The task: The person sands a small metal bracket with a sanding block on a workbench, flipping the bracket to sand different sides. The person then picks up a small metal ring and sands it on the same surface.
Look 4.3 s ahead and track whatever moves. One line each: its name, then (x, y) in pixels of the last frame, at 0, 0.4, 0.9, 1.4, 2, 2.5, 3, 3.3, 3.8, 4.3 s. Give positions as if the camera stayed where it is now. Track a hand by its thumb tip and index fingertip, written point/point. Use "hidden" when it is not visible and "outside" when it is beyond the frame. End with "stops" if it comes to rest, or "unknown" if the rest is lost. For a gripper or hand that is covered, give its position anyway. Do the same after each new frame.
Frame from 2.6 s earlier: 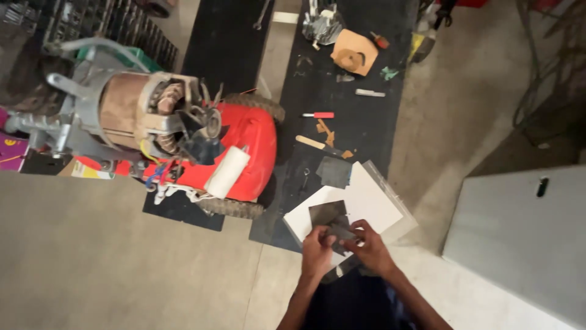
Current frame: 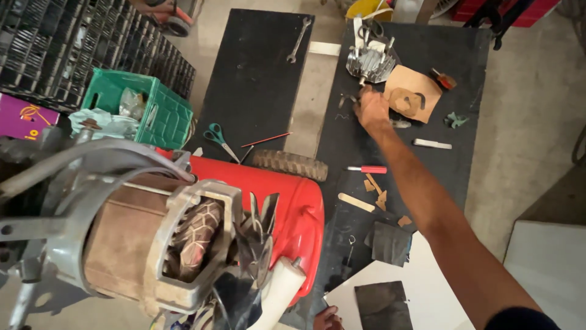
dark sandpaper sheet: (384, 307) (384, 307) (385, 322) (382, 320) (382, 318) stops
small V-shaped metal strip: (348, 98) (381, 161) (390, 321) (382, 318) (381, 315) (388, 314) (378, 322) (377, 314) (383, 312) (387, 309)
left hand: (336, 307)/(329, 315) (342, 329)/(341, 318) outside/(370, 319) outside/(369, 317) outside/(368, 315) stops
right hand: (355, 102)/(365, 93) (394, 177)/(393, 165) outside outside/(384, 317) outside/(383, 321) (380, 325)/(387, 319) (379, 329)/(384, 327) outside/(374, 328) (372, 329)/(385, 315) (376, 325)/(385, 310)

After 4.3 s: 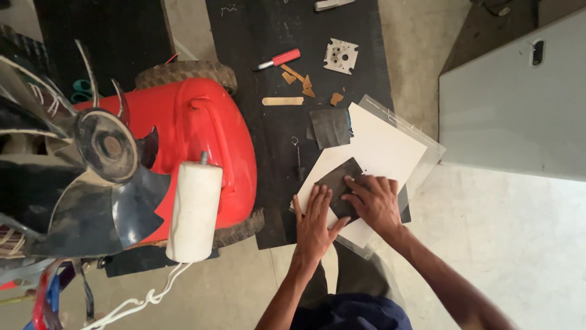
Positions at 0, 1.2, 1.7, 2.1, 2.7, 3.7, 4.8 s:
small V-shaped metal strip: (348, 179) (353, 183) (354, 174) (342, 199) (337, 208) (347, 190) (339, 195)
right hand: (344, 197)/(347, 181) (348, 192)/(359, 177) (348, 218)/(341, 185) (348, 225)/(340, 197) (347, 239)/(334, 208) (346, 224)/(338, 193) (343, 234)/(333, 199)

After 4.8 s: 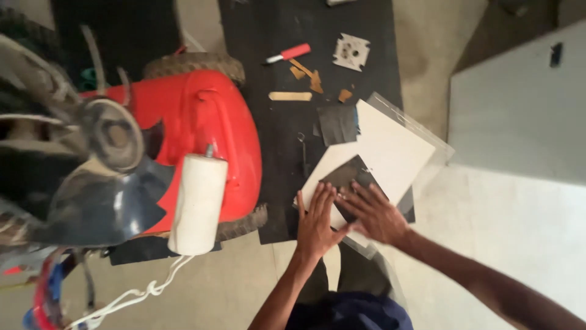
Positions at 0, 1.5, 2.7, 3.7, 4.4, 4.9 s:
small V-shaped metal strip: (342, 194) (349, 183) (398, 180) (357, 179) (352, 177) (343, 182)
left hand: (357, 225)/(335, 191) (354, 224)/(334, 191) (348, 194)/(337, 193) (342, 213)/(338, 196) stops
right hand: (345, 233)/(336, 198) (351, 210)/(352, 178) (414, 176)/(408, 174) (373, 181)/(379, 173) (346, 183)/(357, 169) (340, 183)/(349, 166)

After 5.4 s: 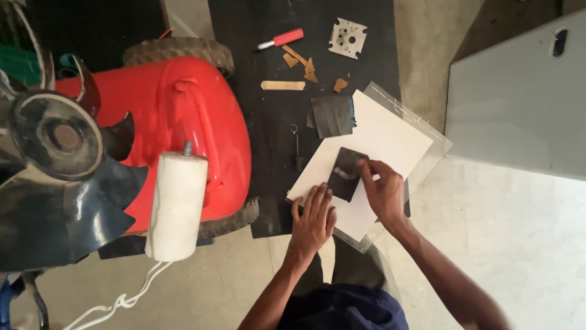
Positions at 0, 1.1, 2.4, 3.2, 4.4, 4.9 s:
small V-shaped metal strip: (348, 173) (353, 166) (350, 169) (340, 175) hidden (343, 189)
right hand: (361, 162)/(362, 165) (351, 197)/(351, 170) (340, 198)/(344, 173) (329, 205)/(333, 177) (333, 212)/(340, 178) (350, 198)/(364, 173)

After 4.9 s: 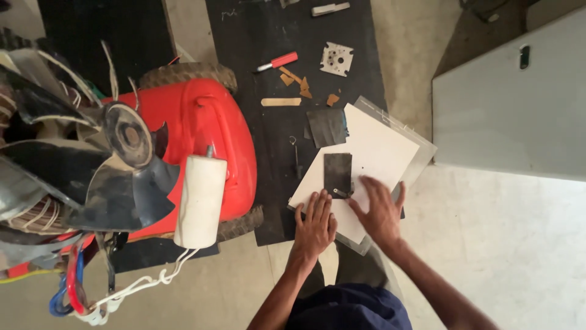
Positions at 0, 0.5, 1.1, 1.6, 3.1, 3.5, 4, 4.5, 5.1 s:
right hand: (348, 201)/(359, 178) (349, 196)/(352, 190) (329, 212)/(325, 185) (325, 204)/(324, 175) (328, 208)/(327, 181) (325, 194)/(325, 168) (328, 205)/(328, 177) (327, 210)/(329, 182) (326, 203)/(326, 174)

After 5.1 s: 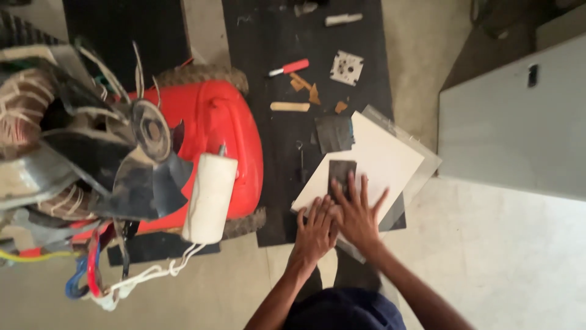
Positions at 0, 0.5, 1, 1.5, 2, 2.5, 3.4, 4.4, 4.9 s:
small V-shaped metal strip: hidden hidden (333, 186) (339, 184) (345, 181) (341, 176) (338, 195) (342, 175) (339, 192)
right hand: (329, 210)/(331, 182) (332, 227)/(333, 199) (331, 215)/(338, 185) (334, 216)/(339, 190) (335, 217)/(341, 192) (332, 202)/(338, 177) (337, 226)/(338, 193) (325, 210)/(333, 178) (331, 223)/(337, 196)

